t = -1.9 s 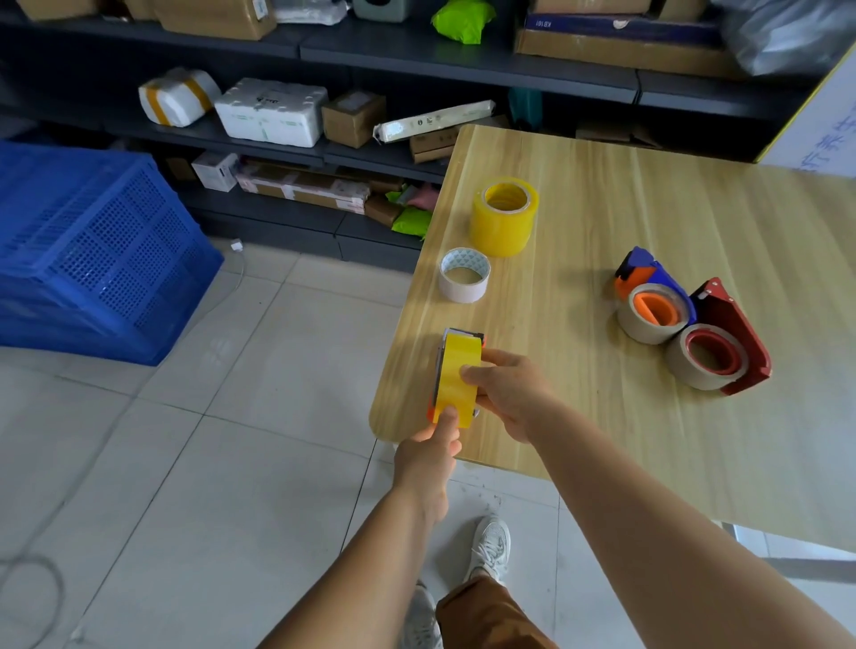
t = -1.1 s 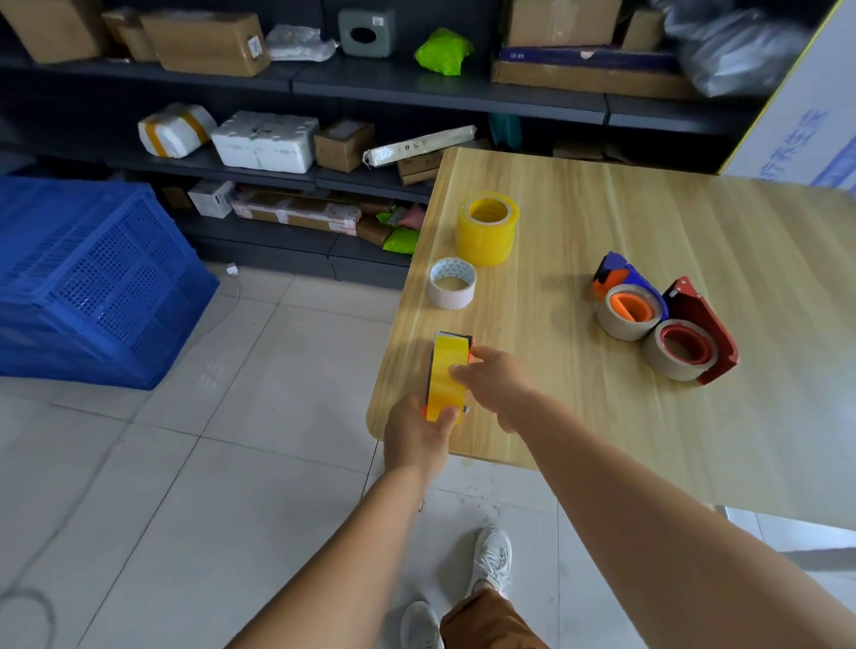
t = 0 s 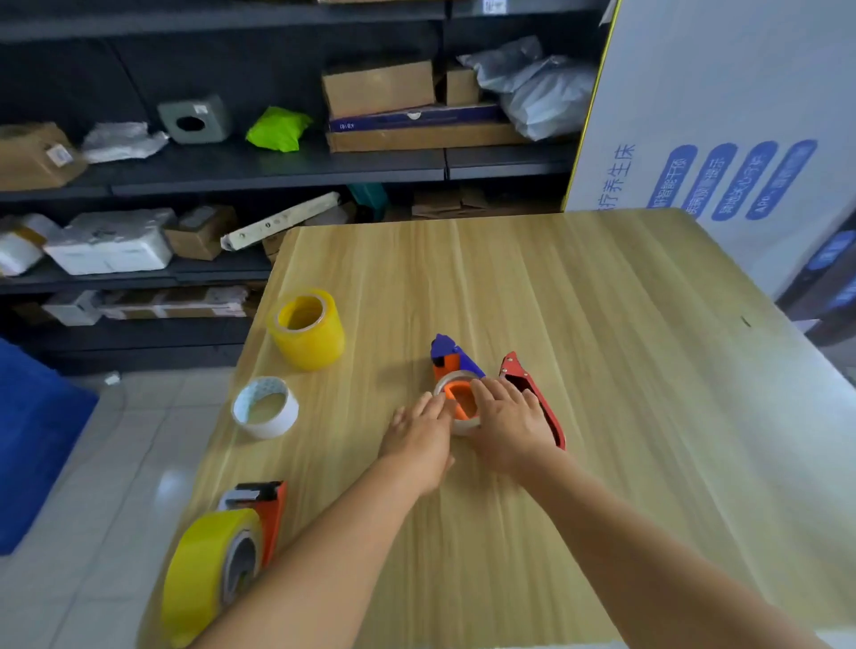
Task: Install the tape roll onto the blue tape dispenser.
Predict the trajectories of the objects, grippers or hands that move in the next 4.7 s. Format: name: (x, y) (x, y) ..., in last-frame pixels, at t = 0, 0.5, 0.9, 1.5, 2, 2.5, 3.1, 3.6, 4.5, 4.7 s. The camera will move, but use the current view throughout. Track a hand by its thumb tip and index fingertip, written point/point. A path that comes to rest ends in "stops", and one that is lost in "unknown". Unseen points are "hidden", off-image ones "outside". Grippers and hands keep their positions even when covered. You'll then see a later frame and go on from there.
blue and orange tape dispenser: (456, 373) (431, 377) (432, 377) (432, 375) (437, 392) stops
thin beige tape roll: (459, 401) (421, 406) (427, 405) (426, 397) (405, 379) (343, 403) (340, 412) stops
yellow tape roll: (305, 320) (305, 320) (305, 320) (305, 320) (305, 320) (305, 320) (305, 320) (307, 317) (329, 307) (338, 309)
left hand: (450, 445)/(449, 389) (422, 429)/(406, 403) (440, 428)/(405, 363) (454, 421)/(417, 362) (389, 358)/(391, 354) (352, 412)/(309, 383) (294, 352)/(283, 317) (285, 323)/(258, 312) (304, 321)/(283, 289) (312, 326)/(296, 288)
right hand: (461, 418)/(466, 378) (449, 404)/(437, 374) (431, 413)/(427, 358) (434, 416)/(424, 346) (403, 406)/(408, 335) (348, 422)/(339, 367) (317, 350)/(297, 310) (311, 337)/(299, 331) (341, 285)/(348, 258) (354, 294)/(358, 261)

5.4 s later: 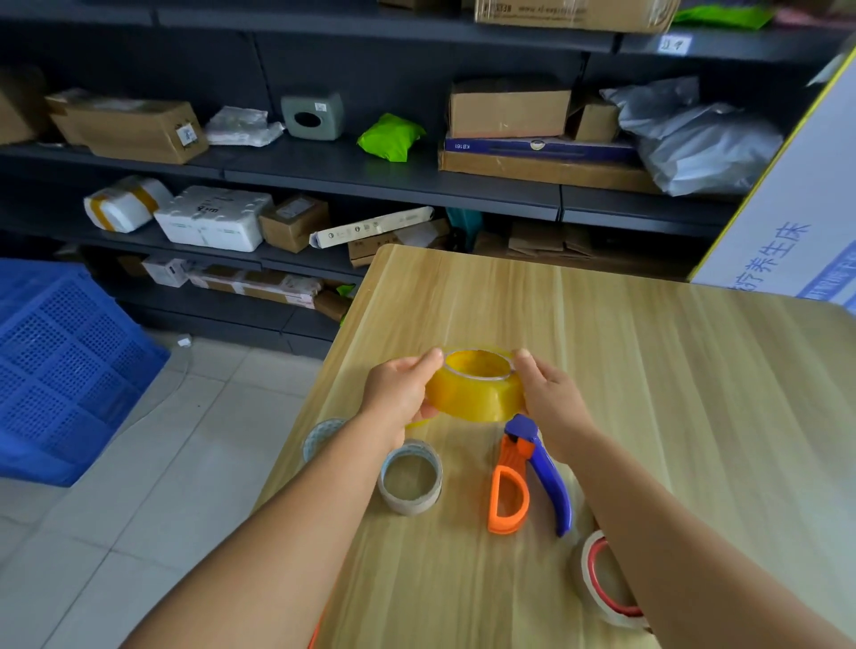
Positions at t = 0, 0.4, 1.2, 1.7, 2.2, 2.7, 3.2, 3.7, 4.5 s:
yellow tape roll: (476, 384) (470, 393) (499, 397) (489, 412) (493, 419) (489, 416) (498, 437) (482, 417) (485, 392)
left hand: (440, 349)/(441, 363) (435, 360)/(438, 378) (481, 401)/(469, 356) (490, 413)/(480, 361) (479, 405)/(482, 390) (457, 389)/(458, 395) (451, 386)/(455, 399) (452, 407)/(445, 371) (471, 398)/(471, 367)
right hand: (520, 348)/(500, 355) (472, 427)/(484, 360) (529, 441)/(513, 383) (509, 439)/(509, 382) (506, 438)/(511, 388) (505, 434)/(511, 389) (487, 426)/(496, 392) (485, 424)/(499, 389) (482, 418)/(499, 381)

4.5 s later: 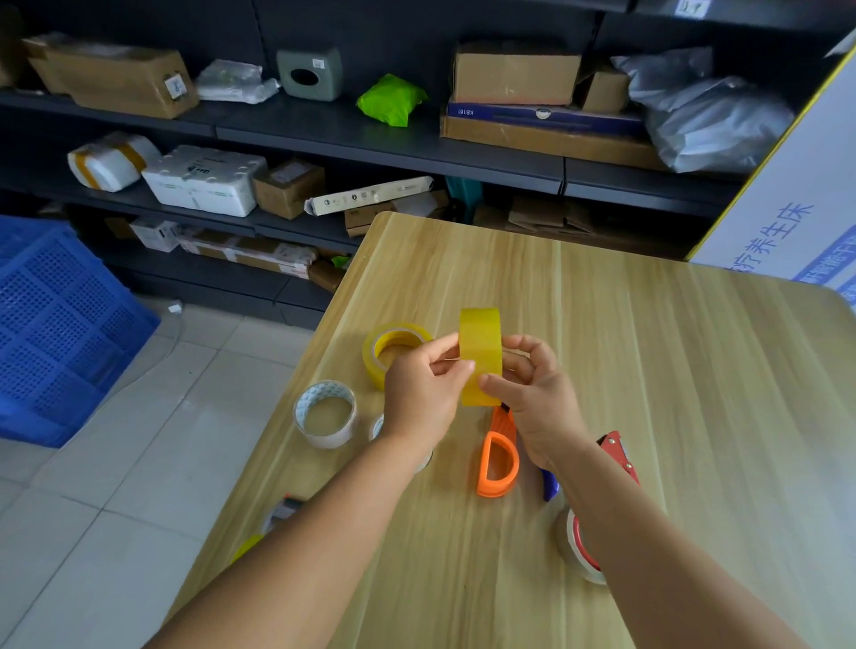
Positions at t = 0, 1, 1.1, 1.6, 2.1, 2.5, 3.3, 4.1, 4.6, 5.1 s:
yellow tape roll: (480, 356) (493, 368) (494, 368) (490, 374) (486, 381) (490, 380) (483, 382) (487, 397) (488, 414) (485, 442)
left hand: (466, 360)/(468, 330) (469, 385)/(467, 391) (473, 382)/(467, 390) (462, 371)/(457, 388) (439, 368)/(455, 359) (449, 389)/(463, 373) (449, 371)/(448, 382) (472, 388)/(465, 375) (476, 387)/(470, 391) (468, 378)/(464, 389)
right hand: (476, 381)/(495, 345) (491, 359)/(514, 346) (492, 356)/(515, 345) (486, 371)/(505, 349) (485, 378)/(505, 358) (497, 360)/(518, 351) (473, 386)/(500, 354) (481, 404)/(486, 354) (481, 422)/(483, 369) (499, 430)/(506, 395)

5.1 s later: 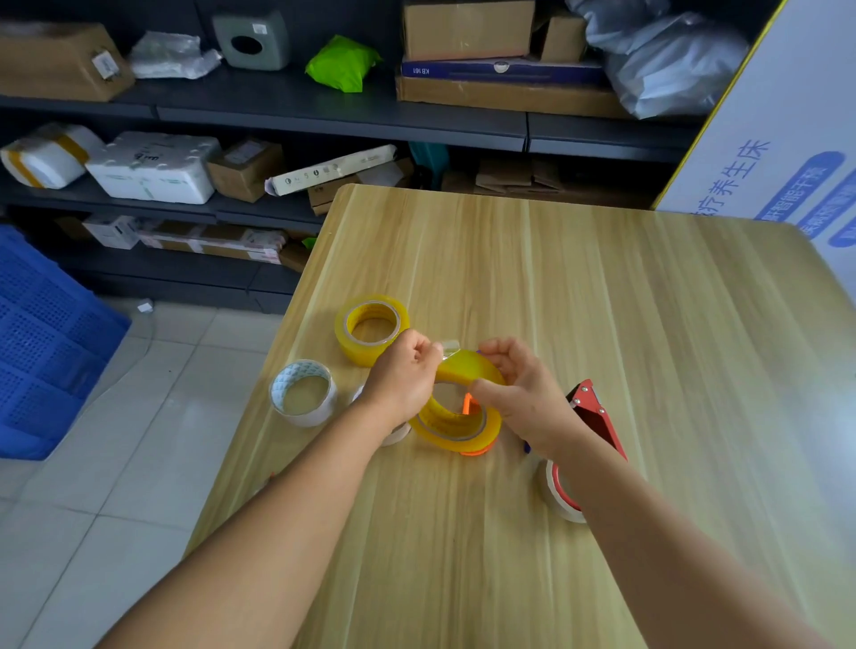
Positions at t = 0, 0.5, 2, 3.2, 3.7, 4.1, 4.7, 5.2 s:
blue and orange tape dispenser: (477, 412) (477, 412) (477, 412) (504, 360) (509, 365) (518, 351) (516, 356) (529, 354)
yellow tape roll: (459, 401) (471, 413) (471, 413) (488, 403) (493, 411) (496, 400) (500, 397) (509, 399)
left hand: (438, 342)/(435, 353) (453, 346)/(474, 346) (447, 397)/(437, 389) (469, 370)/(449, 377) (469, 384)/(451, 399) (470, 383)/(450, 401) (479, 387)/(474, 379) (503, 377)/(498, 371)
right hand: (471, 389)/(477, 354) (482, 377)/(487, 365) (495, 385)/(504, 386) (509, 373)/(509, 349) (509, 382)/(504, 372) (463, 408)/(485, 389) (494, 423)/(513, 365) (509, 434)/(515, 370)

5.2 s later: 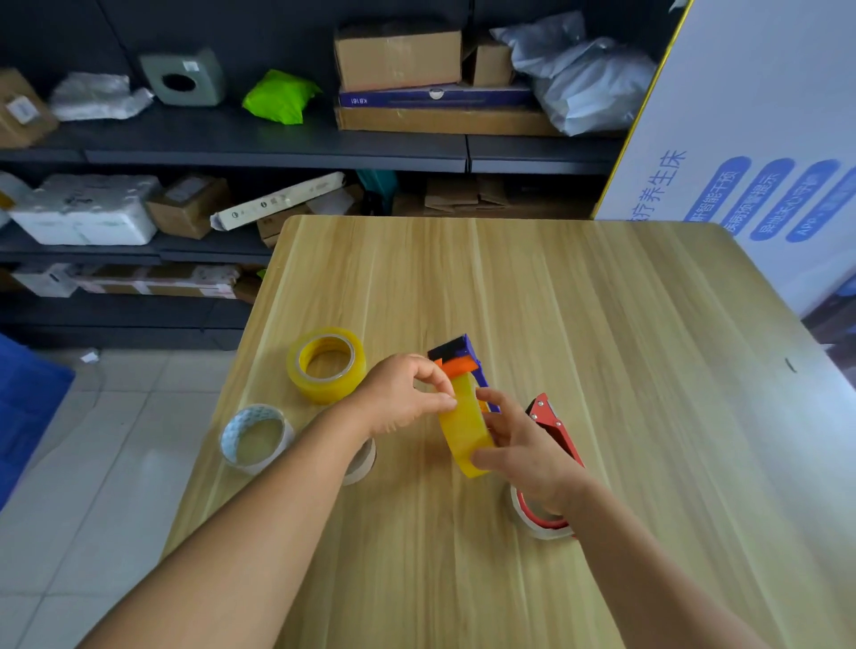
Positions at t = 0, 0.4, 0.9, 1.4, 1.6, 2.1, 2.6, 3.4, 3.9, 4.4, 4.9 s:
blue and orange tape dispenser: (464, 388) (461, 430) (453, 395) (450, 400) (453, 401) (456, 399) (452, 398) (465, 381) (468, 354) (478, 347) (486, 351)
yellow tape roll: (465, 424) (475, 426) (480, 419) (479, 426) (481, 428) (486, 428) (483, 424) (489, 399) (489, 365) (495, 363) (501, 369)
left hand: (456, 403)/(451, 398) (452, 364)/(447, 375) (442, 315)/(436, 322) (461, 312)/(451, 319) (471, 311)/(452, 323) (440, 306)/(437, 318) (422, 311)/(421, 325) (442, 242)/(445, 264) (490, 193)/(497, 217) (494, 161)/(505, 184) (487, 153)/(496, 178)
right hand: (467, 460)/(469, 393) (454, 449)/(465, 394) (444, 410)/(473, 384) (437, 399)/(463, 367) (439, 396)/(467, 371) (448, 390)/(467, 367) (443, 419)/(470, 375) (469, 403)/(496, 374) (459, 375)/(492, 334) (475, 374)/(502, 345) (485, 375)/(507, 349)

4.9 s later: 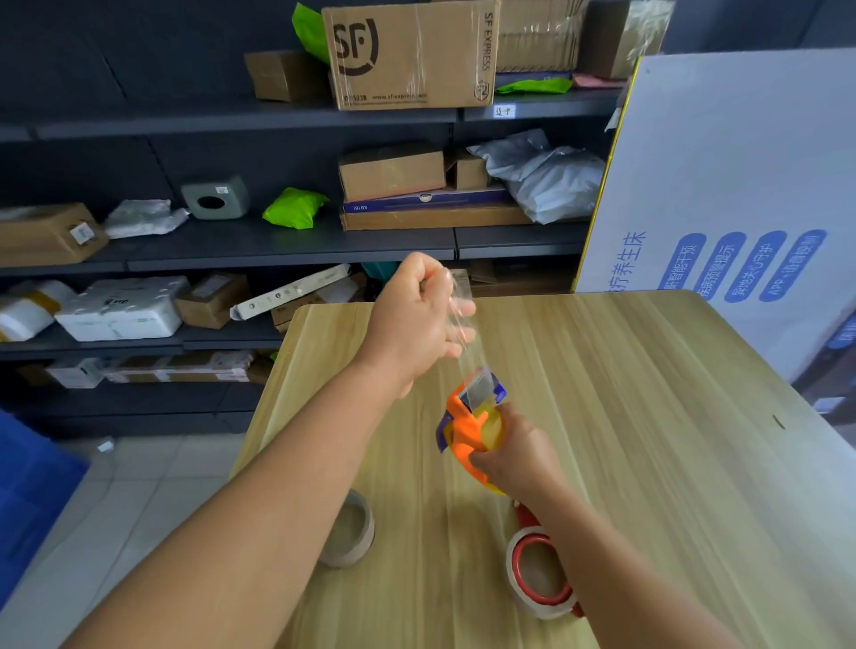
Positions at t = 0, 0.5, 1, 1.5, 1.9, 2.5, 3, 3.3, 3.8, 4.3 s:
blue and orange tape dispenser: (469, 424) (463, 447) (478, 438) (471, 438) (477, 428) (449, 456) (408, 538) outside outside outside
yellow tape roll: (484, 440) (479, 470) (492, 460) (478, 462) (481, 456) (458, 486) (417, 578) outside outside outside
left hand: (442, 268)/(450, 285) (410, 282)/(417, 296) (376, 349)/(381, 355) (395, 412)/(390, 405) (415, 410)/(429, 408) (372, 462)/(415, 451) (382, 648)/(338, 591) outside/(320, 626) outside outside
right hand: (470, 447)/(489, 421) (468, 478)/(478, 441) (486, 472)/(496, 434) (474, 470)/(484, 429) (479, 461)/(486, 418) (449, 476)/(460, 427) (397, 571)/(430, 492) outside/(419, 598) outside outside

